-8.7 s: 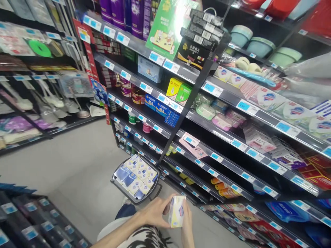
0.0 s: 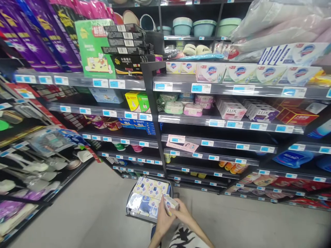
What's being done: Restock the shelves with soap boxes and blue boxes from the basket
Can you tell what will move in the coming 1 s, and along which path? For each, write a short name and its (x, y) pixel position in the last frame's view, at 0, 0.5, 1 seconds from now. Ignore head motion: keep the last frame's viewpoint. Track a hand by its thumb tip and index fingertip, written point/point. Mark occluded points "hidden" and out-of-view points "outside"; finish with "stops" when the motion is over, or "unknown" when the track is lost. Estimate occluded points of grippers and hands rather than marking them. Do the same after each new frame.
white and yellow soap box: (170, 205) (164, 201) (153, 198)
left hand: (174, 211)/(163, 194) (157, 200)/(165, 191) (151, 196)/(162, 188)

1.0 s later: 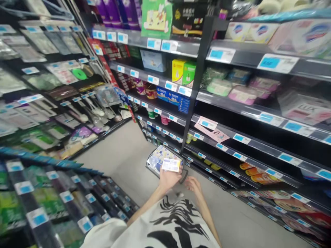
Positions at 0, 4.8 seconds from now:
left hand: (171, 163)/(180, 161) (160, 162)/(162, 163)
right hand: (189, 178)/(187, 178) (187, 166)/(188, 164)

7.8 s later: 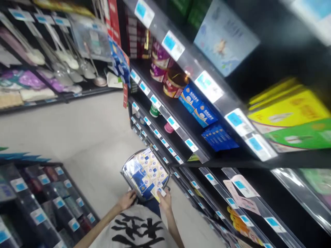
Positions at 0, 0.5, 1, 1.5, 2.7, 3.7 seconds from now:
white and yellow soap box: hidden (154, 193) (156, 191) (163, 193) (153, 199) (151, 204)
left hand: (138, 194)/(138, 195) (154, 188)/(153, 183) (152, 200)/(152, 181) (159, 205)/(165, 189) (154, 209)/(156, 190) (149, 215)/(159, 199)

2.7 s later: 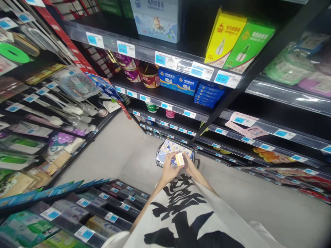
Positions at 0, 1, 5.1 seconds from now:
left hand: (183, 164)/(177, 153) (179, 167)/(184, 160) unknown

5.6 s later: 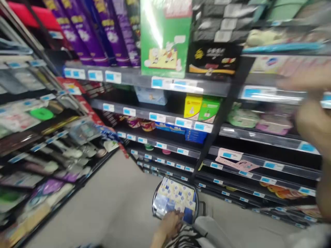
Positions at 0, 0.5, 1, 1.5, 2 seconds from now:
left hand: (181, 224)/(185, 218) (174, 223)/(177, 217) (177, 228)/(176, 223) (174, 232)/(170, 232) (186, 219)/(176, 212)
right hand: (292, 118)/(273, 127) (213, 229)/(211, 227) (207, 218)/(205, 217) (218, 215)/(217, 215) (232, 218)/(236, 221)

